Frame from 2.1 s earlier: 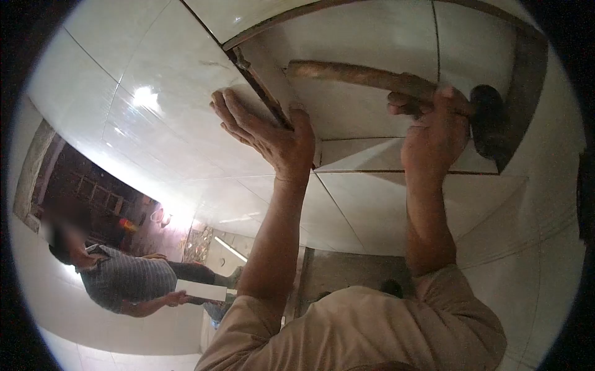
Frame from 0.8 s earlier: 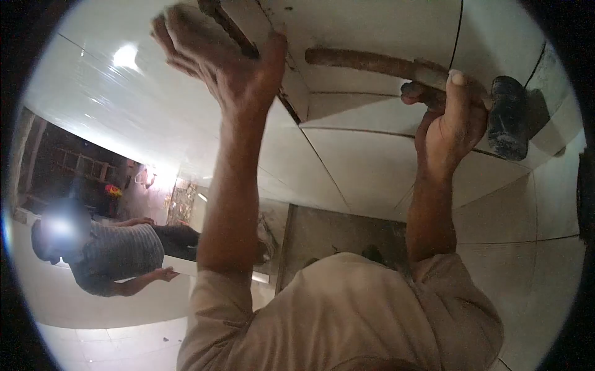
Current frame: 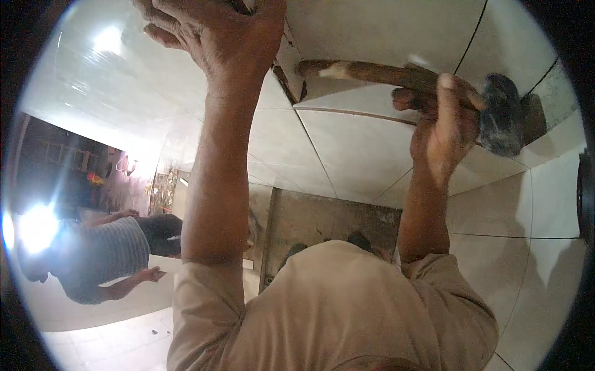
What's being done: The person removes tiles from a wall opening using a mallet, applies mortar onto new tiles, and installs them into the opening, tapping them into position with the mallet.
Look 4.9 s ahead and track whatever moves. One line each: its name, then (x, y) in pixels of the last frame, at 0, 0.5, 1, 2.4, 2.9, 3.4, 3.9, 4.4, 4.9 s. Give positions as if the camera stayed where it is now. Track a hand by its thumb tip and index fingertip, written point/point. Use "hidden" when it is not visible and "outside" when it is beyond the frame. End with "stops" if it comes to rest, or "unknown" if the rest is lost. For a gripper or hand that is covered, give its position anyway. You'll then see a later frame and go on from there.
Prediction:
rubber mallet with wooden handle: (416, 79) (428, 30) outside (423, 79) (431, 78) (414, 74) (428, 80) (422, 80) (448, 13)
left hand: outside (269, 40)/outside unknown
right hand: (447, 75)/(425, 72) (453, 34)/(437, 35) (474, 10)/outside (446, 73)/(427, 71) (449, 62)/(433, 70) (439, 54)/(427, 59) (448, 66)/(436, 70) (430, 68)/(415, 78) (494, 30)/(470, 24)

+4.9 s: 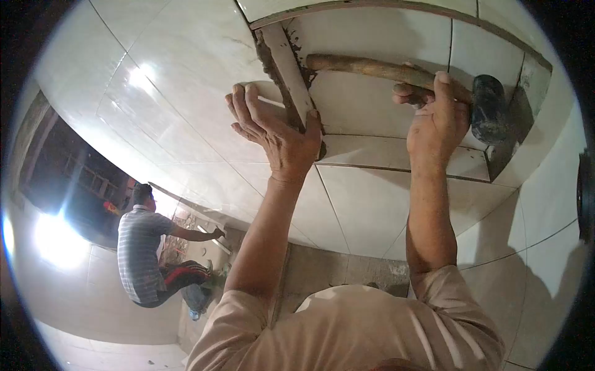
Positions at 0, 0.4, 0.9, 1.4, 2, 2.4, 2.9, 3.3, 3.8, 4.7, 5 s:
rubber mallet with wooden handle: (409, 74) (387, 61) (383, 56) (390, 128) (375, 137) (371, 131) (368, 137) (391, 168) (383, 143) (372, 143) (387, 147)
left hand: (310, 114)/(251, 86) (300, 111)/(241, 85) (295, 112)/(234, 86) (292, 111)/(227, 84) (299, 128)/(252, 104) (285, 122)/(253, 106) (303, 161)/(264, 122) (294, 146)/(284, 120) (303, 115)/(301, 107) (304, 114)/(309, 109) (305, 114)/(306, 109)
right hand: (442, 75)/(427, 77) (427, 60)/(401, 66) (428, 57)/(408, 52) (419, 116)/(399, 126) (393, 131)/(389, 134) (383, 122)/(376, 130) (381, 127)/(378, 128) (418, 153)/(414, 149) (393, 138)/(389, 139) (387, 131)/(385, 134) (391, 144)/(391, 141)

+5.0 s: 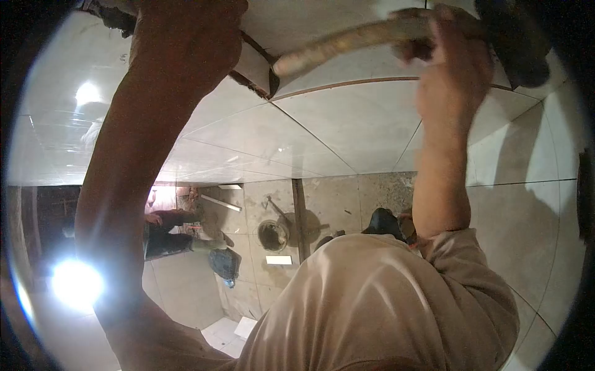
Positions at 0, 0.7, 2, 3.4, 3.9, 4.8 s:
rubber mallet with wooden handle: (404, 30) (391, 161) (381, 117) (334, 126) (326, 127) (333, 96)
left hand: (218, 16)/(223, 10) (337, 197)/(331, 185) (139, 32)/(100, 21) unknown
right hand: (414, 22)/(408, 19) (387, 182)/(393, 186) (388, 159)/(393, 95) (348, 147)/(328, 102) (337, 146)/(322, 94) (341, 119)/(337, 66)

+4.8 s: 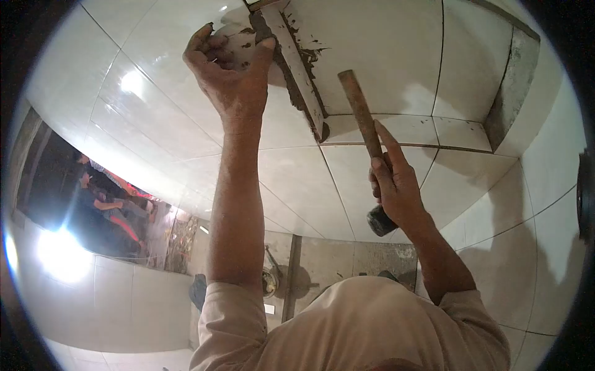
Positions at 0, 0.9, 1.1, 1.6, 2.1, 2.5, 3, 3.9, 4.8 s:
rubber mallet with wooden handle: (372, 144) (254, 230) (239, 257) (224, 275) (223, 277) (222, 279) (225, 290) (273, 334) (307, 315)
left hand: (273, 44)/(213, 28) (251, 220)/(273, 226) (240, 246)/(255, 253) (226, 268)/(236, 274) (220, 266)/(233, 273) (221, 268)/(236, 277) (222, 277)/(235, 284) (263, 331)/(275, 330) (301, 313)/(313, 311)
right hand: (375, 159)/(378, 126) (267, 57)/(236, 35) (234, 50)/(207, 28) (250, 100)/(214, 75) (301, 140)/(285, 123) (312, 156)/(304, 144) (296, 210)/(300, 208) (260, 273)/(264, 273) (270, 277)/(275, 277)

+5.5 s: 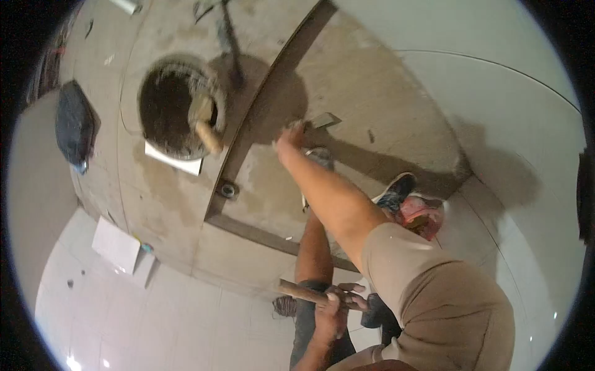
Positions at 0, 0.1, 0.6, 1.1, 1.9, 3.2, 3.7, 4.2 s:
putty knife with green handle: (314, 123) (353, 160) hidden hidden hidden hidden hidden hidden
right hand: (282, 131)/(298, 119) (319, 160)/(338, 139) unknown

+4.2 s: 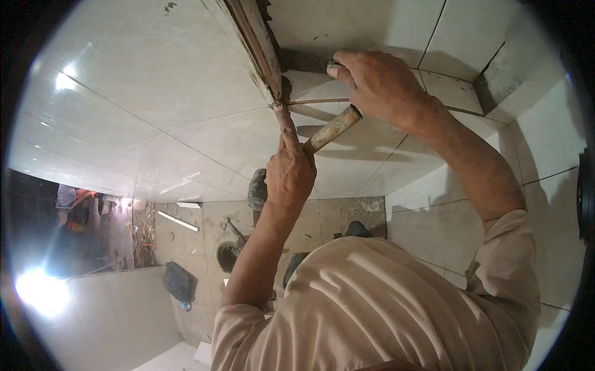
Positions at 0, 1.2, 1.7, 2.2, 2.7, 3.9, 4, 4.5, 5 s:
rubber mallet with wooden handle: (305, 150) (309, 143) (300, 151) (297, 146) (209, 237) (192, 271) (193, 259) (341, 175) (436, 83)
putty knife with green handle: (325, 64) (322, 71) (327, 69) (320, 73) (312, 174) hidden hidden hidden hidden
left hand: (302, 152)/(271, 110) (304, 144)/(275, 106) (296, 155)/(274, 112) (297, 143)/(279, 104) (200, 221)/(204, 223) (177, 260)/(183, 254) (176, 246)/(184, 240) (236, 187)/(284, 151) outside
right hand: (333, 73)/(347, 71) (330, 75)/(341, 70) (336, 76)/(349, 71) (328, 86)/(344, 82) (324, 187)/(334, 180) (214, 246)/(222, 245) (221, 243)/(227, 237) (411, 242)/(415, 191) (505, 106)/(496, 90)

